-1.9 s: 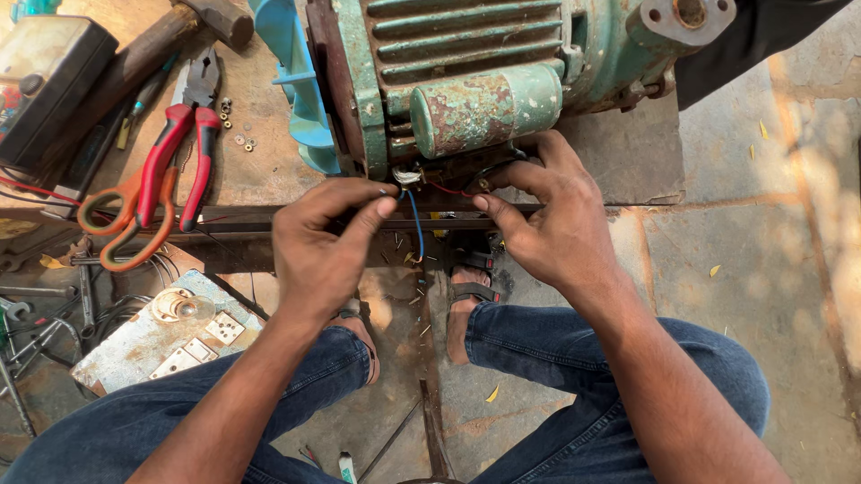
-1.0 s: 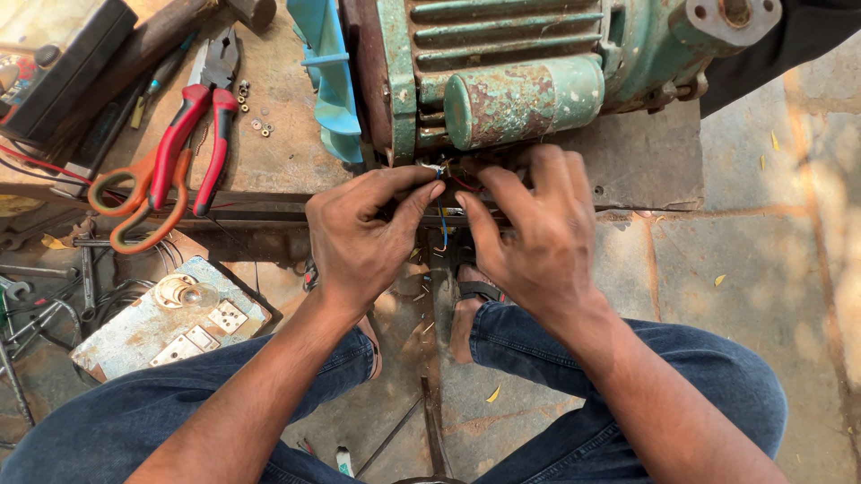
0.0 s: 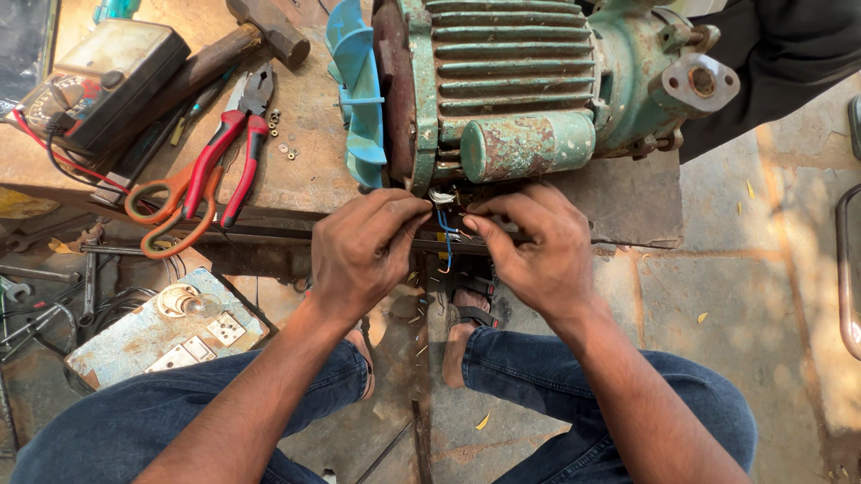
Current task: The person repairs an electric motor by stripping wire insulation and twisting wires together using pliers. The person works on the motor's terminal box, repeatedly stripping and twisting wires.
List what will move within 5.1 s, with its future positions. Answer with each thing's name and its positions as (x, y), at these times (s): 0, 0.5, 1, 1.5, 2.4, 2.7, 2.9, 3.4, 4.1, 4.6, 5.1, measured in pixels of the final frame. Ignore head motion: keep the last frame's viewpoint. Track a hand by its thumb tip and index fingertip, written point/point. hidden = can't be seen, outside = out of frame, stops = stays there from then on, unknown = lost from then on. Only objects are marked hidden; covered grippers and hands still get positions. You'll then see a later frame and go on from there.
blue motor lead wires: (447, 231) (439, 239) (440, 230) (456, 221) (465, 226) (461, 230) (461, 229) (467, 221) (461, 229) (455, 236) (454, 225)
left hand: (425, 219)/(422, 204) (417, 223)/(429, 200) (426, 222)/(435, 201) (436, 208)/(436, 198) (426, 226)/(449, 202) (426, 233)/(448, 202) (423, 228)/(446, 202) (438, 228)/(449, 199) (447, 224)/(443, 202) (452, 221)/(452, 206) (445, 261)/(445, 237)
right hand: (472, 222)/(483, 211) (451, 240)/(447, 229) (457, 225)/(463, 214) (483, 202)/(494, 193) (481, 198)/(491, 189) (479, 201)/(490, 190) (478, 202)/(484, 190) (484, 197)/(493, 194) (477, 208)/(485, 207) (467, 221)/(473, 213) (321, 310)/(345, 262)

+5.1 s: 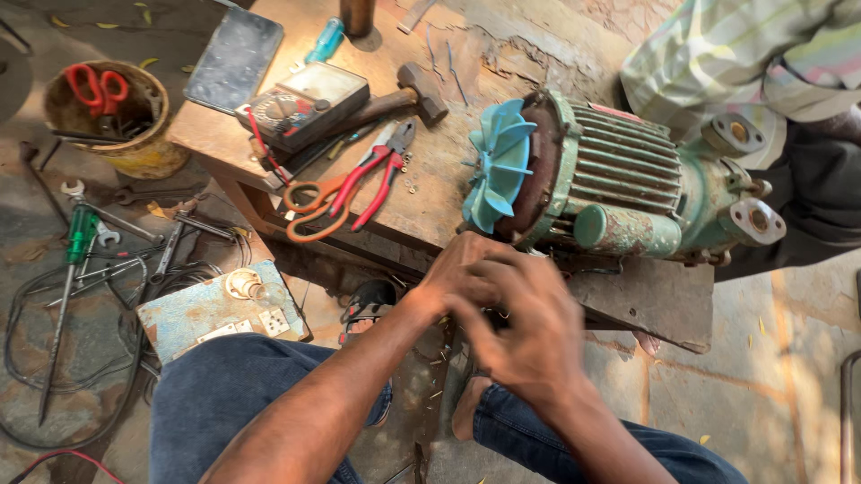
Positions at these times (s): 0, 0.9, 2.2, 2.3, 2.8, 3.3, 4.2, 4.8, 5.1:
red-handled pliers: (383, 161) (510, 368) (527, 353) (515, 355) (511, 331) (517, 325) (501, 323) (522, 337) (530, 311)
blue motor lead wires: (528, 265) (522, 254) (526, 255) (525, 264) (521, 276) (524, 276) (522, 278) (531, 261) (515, 278)
left hand: (520, 291)/(519, 273) (512, 255)/(508, 245) (514, 255)/(512, 248) (510, 263)/(506, 257) (511, 280)/(510, 265) (516, 280)/(513, 265) (516, 281)/(515, 266) (522, 263)/(518, 257) (520, 263)/(524, 258)
right hand: (450, 302)/(475, 269) (535, 443)/(500, 405) (502, 403)/(508, 368) (500, 410)/(490, 367) (500, 396)/(494, 323) (496, 382)/(493, 320) (475, 371)/(475, 360) (516, 398)/(507, 327) (522, 374)/(511, 308)

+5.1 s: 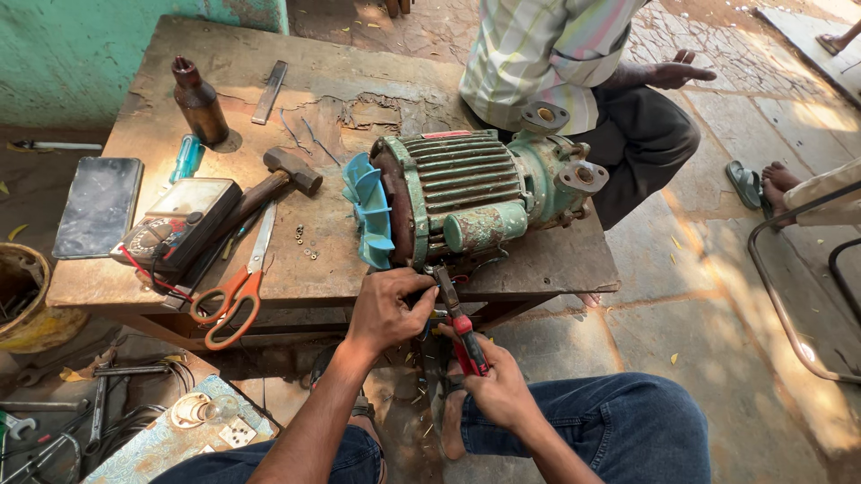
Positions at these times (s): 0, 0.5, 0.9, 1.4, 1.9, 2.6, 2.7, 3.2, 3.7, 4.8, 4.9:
red-handled pliers: (461, 327) (459, 321) (460, 315) (460, 323) (463, 323) (461, 323) (461, 321) (475, 323) (541, 287) (532, 256) (532, 256)
blue motor lead wires: (432, 304) (430, 307) (431, 308) (432, 292) (440, 287) (434, 289) (432, 289) (425, 300) (438, 307) (435, 296) (433, 296)
left hand: (431, 289)/(434, 283) (431, 285)/(433, 281) (430, 284)/(433, 290) (455, 313)/(432, 301) (459, 302)/(438, 307) (452, 313)/(418, 303) (456, 307)/(428, 299) (454, 293)/(433, 305) (432, 294)/(439, 286) (429, 282)/(430, 265) (432, 282)/(430, 265)
right hand: (469, 387)/(445, 330) (462, 365)/(440, 340) (470, 359)/(449, 343) (470, 379)/(443, 347) (471, 380)/(440, 343) (470, 375)/(442, 342) (467, 373)/(441, 339) (459, 373)/(449, 325) (529, 319)/(541, 303) (452, 270)/(454, 258) (450, 270)/(456, 261)

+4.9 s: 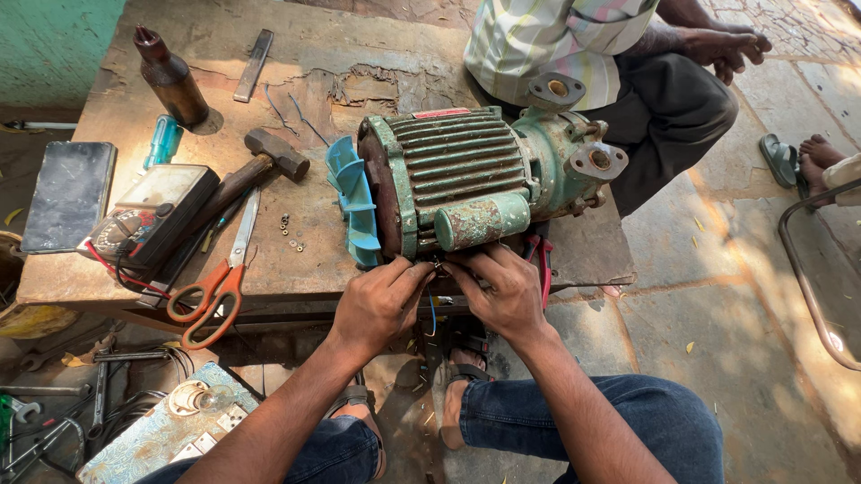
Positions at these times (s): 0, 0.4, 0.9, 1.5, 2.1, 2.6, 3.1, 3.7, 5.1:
red-handled pliers: (541, 251) (541, 251) (541, 251) (541, 251) (541, 251) (541, 251) (541, 251) (536, 257) (438, 370)
left hand: (431, 281)/(429, 263) (431, 289)/(429, 271) (430, 281)/(430, 266) (434, 292)/(435, 266) (427, 278)/(422, 265) (427, 292)/(436, 264) (432, 289)/(434, 272) (423, 287)/(424, 278) (413, 295)/(413, 285)
right hand: (451, 269)/(458, 259) (461, 270)/(464, 260) (470, 264)/(476, 257) (464, 264)/(471, 263) (464, 263)/(469, 263) (458, 261)/(458, 262) (468, 276)/(469, 276) (522, 268)/(561, 263) (431, 439)/(416, 367)

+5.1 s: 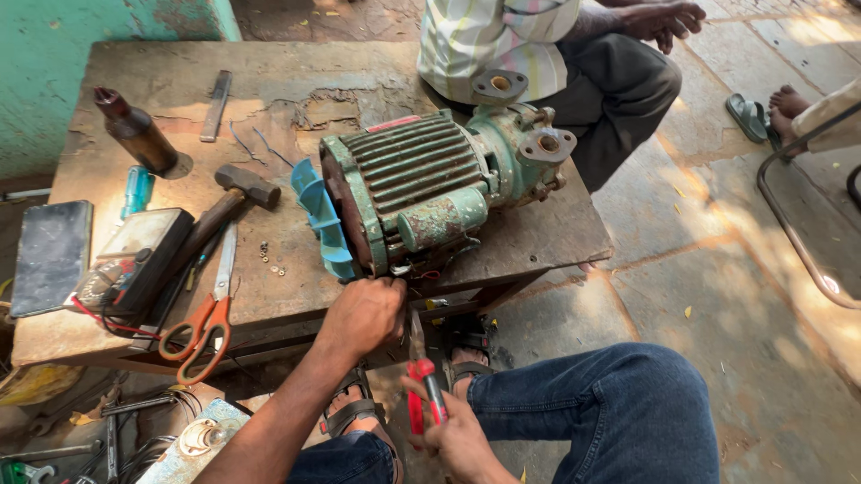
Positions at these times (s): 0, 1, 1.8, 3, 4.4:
red-handled pliers: (422, 372) (422, 335) (426, 333) (426, 335) (499, 320)
left hand: (390, 305)/(389, 296) (404, 302)/(386, 301) (379, 306)/(387, 294) (415, 311)/(391, 301) (414, 311)/(381, 302)
right hand: (427, 441)/(406, 374) (426, 399)/(403, 366) (438, 394)/(406, 349) (437, 401)/(407, 363) (481, 377)/(471, 325)

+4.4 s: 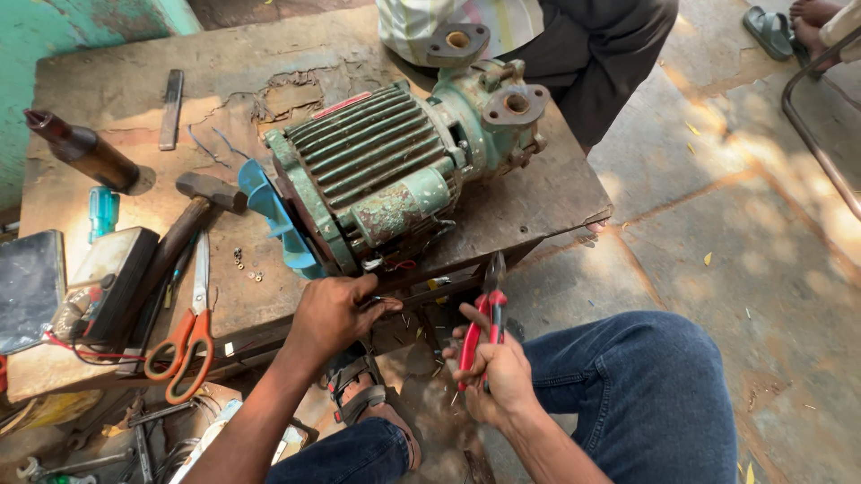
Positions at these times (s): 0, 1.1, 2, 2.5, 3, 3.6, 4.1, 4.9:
red-handled pliers: (490, 307) (513, 225) stops
left hand: (398, 308)/(362, 303) (366, 302)/(374, 276) (377, 294)/(381, 274) (383, 289)/(383, 273) (375, 287)/(375, 275) (377, 290)/(379, 275) (378, 291)/(376, 282) (256, 284)/(251, 271)
right hand: (477, 367)/(464, 312) (391, 281)/(393, 267) (406, 268)/(411, 258) (404, 267)/(410, 256) (419, 263)/(440, 252) (389, 268)/(393, 257) (387, 278)/(386, 267) (391, 315)/(392, 305)

